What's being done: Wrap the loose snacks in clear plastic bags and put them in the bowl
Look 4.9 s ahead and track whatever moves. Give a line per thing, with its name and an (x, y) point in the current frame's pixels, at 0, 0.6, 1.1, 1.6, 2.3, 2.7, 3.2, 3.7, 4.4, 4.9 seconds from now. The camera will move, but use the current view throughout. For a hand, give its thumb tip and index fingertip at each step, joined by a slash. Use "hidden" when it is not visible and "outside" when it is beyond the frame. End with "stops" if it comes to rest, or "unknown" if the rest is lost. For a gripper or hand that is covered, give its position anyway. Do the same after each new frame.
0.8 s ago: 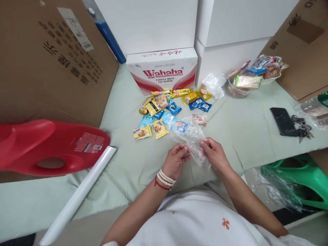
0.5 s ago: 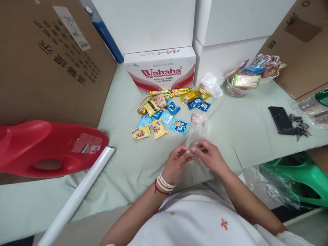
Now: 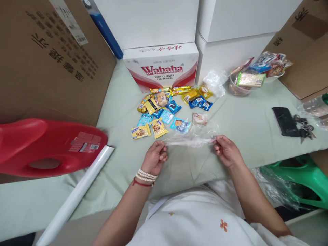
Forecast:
clear plastic wrap sheet: (191, 139) (198, 138) (191, 145) (195, 150) (197, 149) (198, 148) (194, 150) stops
white bowl of snacks: (272, 67) (272, 67) (272, 67) (272, 67) (272, 67) (272, 67) (271, 63) (265, 58) (273, 39) hidden
left hand: (166, 143)/(162, 145) (180, 150)/(182, 150) (181, 152)/(183, 145) (168, 168)/(176, 166) (172, 156)/(176, 157) (174, 159)/(179, 152) (172, 162)/(177, 152) unknown
right hand: (215, 136)/(216, 140) (216, 137)/(218, 141) (203, 147)/(200, 138) (230, 166)/(223, 169) (171, 174)/(166, 160) (195, 168)/(189, 161) (271, 69)/(269, 70) (277, 68)/(280, 62) (237, 65)/(237, 60) (245, 75)/(240, 75)

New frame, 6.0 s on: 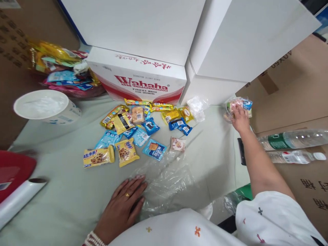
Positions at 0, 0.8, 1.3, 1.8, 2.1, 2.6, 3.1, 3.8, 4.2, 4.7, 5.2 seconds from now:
pair of dark blue snack packets: (180, 126) (180, 126) (180, 126) (179, 126) (179, 127) (180, 126) (187, 129) (166, 183) (166, 183) (166, 183) (170, 183)
clear bowl of snacks: (237, 109) (240, 102) (239, 105) stops
left hand: (140, 198)/(147, 184) (138, 198)/(145, 181) (141, 189)/(145, 185) (149, 193)/(151, 172) (152, 194)/(152, 172) (150, 194)/(152, 173) (153, 196)/(151, 170) (135, 229)/(148, 214) (132, 198)/(134, 200) (131, 218)/(142, 208) (159, 186)/(162, 182)
right hand: (232, 119)/(231, 107) (231, 109)/(233, 98) (197, 122)/(197, 121) (183, 133)/(180, 128) (181, 125)/(179, 122) (178, 129)/(177, 119) (186, 136)/(189, 126) (189, 213)/(181, 203) (191, 181)/(189, 184) (166, 157)/(162, 151) (167, 167)/(164, 168)

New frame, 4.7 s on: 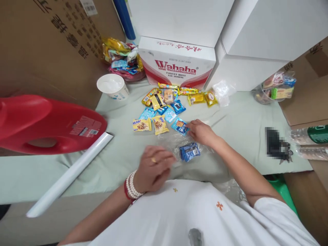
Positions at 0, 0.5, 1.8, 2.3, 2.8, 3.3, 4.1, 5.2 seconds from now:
clear plastic wrap sheet: (188, 149) (191, 149) (200, 147) (187, 148) (237, 123) (236, 95) (240, 94) (240, 94)
pair of dark blue snack packets: (190, 152) (192, 152) (198, 148) (186, 148) (237, 123) (236, 95) (240, 94) (240, 94)
pink plastic bowl: (127, 74) (127, 74) (127, 74) (127, 74) (127, 74) (127, 74) (126, 71) (171, 85)
heap of assorted snack packets: (122, 57) (122, 57) (122, 57) (122, 57) (122, 57) (122, 57) (121, 57) (170, 93)
left hand: (167, 162)/(175, 157) (183, 152)/(186, 151) (192, 151)/(194, 144) (186, 148)/(182, 143) (177, 144)/(176, 142) (153, 139)/(150, 138) (139, 77)/(141, 78) (151, 88)/(148, 92)
right hand: (190, 133)/(186, 128) (191, 139)/(188, 139) (205, 143)/(209, 138) (188, 161)/(183, 147) (235, 129)/(236, 127) (249, 92)/(246, 96) (238, 160)/(237, 157) (234, 157)/(232, 153)

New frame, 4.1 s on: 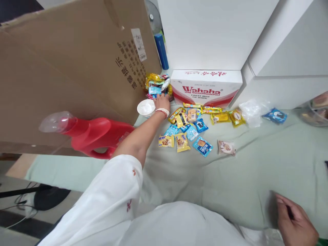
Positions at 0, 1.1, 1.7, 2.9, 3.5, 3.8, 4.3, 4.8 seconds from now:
clear plastic wrap sheet: (275, 115) (275, 115) (275, 115) (274, 115) (320, 132) (279, 159) (292, 143) (292, 143)
pair of dark blue snack packets: (275, 115) (275, 115) (275, 115) (274, 115) (320, 132) (279, 159) (292, 143) (292, 143)
pink plastic bowl: (160, 95) (196, 109) (235, 148) (289, 157) (289, 157) (289, 157) (307, 139) (309, 140)
heap of assorted snack packets: (158, 85) (195, 116) (191, 117) stops
left hand: (169, 99)/(170, 100) (179, 112)/(176, 115) unknown
right hand: (280, 201)/(278, 195) (273, 195)/(270, 189) (291, 210)/(267, 176) (278, 105)/(280, 109) (324, 126)/(319, 127) (287, 154)/(290, 150) (293, 136)/(292, 136) unknown

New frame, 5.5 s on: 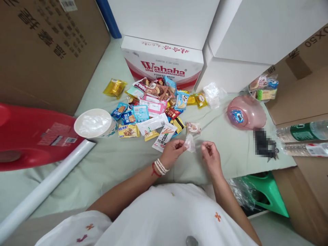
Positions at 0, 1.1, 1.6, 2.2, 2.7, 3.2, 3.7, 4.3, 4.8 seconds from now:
clear plastic wrap sheet: (191, 143) (190, 145) (194, 144) (192, 136) (192, 137) (185, 142) (182, 140) (185, 143) (188, 145)
left hand: (191, 146)/(188, 147) (171, 143)/(170, 145) (184, 153)/(187, 146) (188, 144)/(189, 145) (187, 144)/(186, 148) (170, 130)/(170, 138) (167, 130)/(168, 135) (179, 137)/(177, 142) (187, 140)/(185, 144)
right hand: (198, 148)/(200, 146) (208, 146)/(209, 145) (206, 143)/(207, 143) (194, 141)/(195, 145) (192, 140)/(192, 143) (203, 141)/(204, 144) (193, 143)/(193, 146) (197, 141)/(196, 146) (194, 144)/(191, 149)

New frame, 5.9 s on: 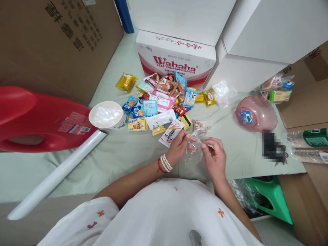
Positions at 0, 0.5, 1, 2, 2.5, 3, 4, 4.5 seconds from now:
clear plastic wrap sheet: (196, 146) (192, 148) (186, 145) (183, 145) (186, 144) (195, 141) (192, 149) (193, 145)
left hand: (193, 134)/(190, 139) (186, 135)/(184, 140) (181, 135)/(177, 140) (172, 136)/(169, 141) (179, 143)/(178, 145) (192, 147)/(191, 144) (191, 140)/(186, 143) (191, 137)/(184, 139)
right hand: (201, 145)/(201, 143) (214, 134)/(211, 140) (203, 132)/(204, 135) (209, 135)/(210, 137) (213, 135)/(214, 137) (199, 140)/(196, 144) (202, 145)/(199, 150) (205, 143)/(202, 148)

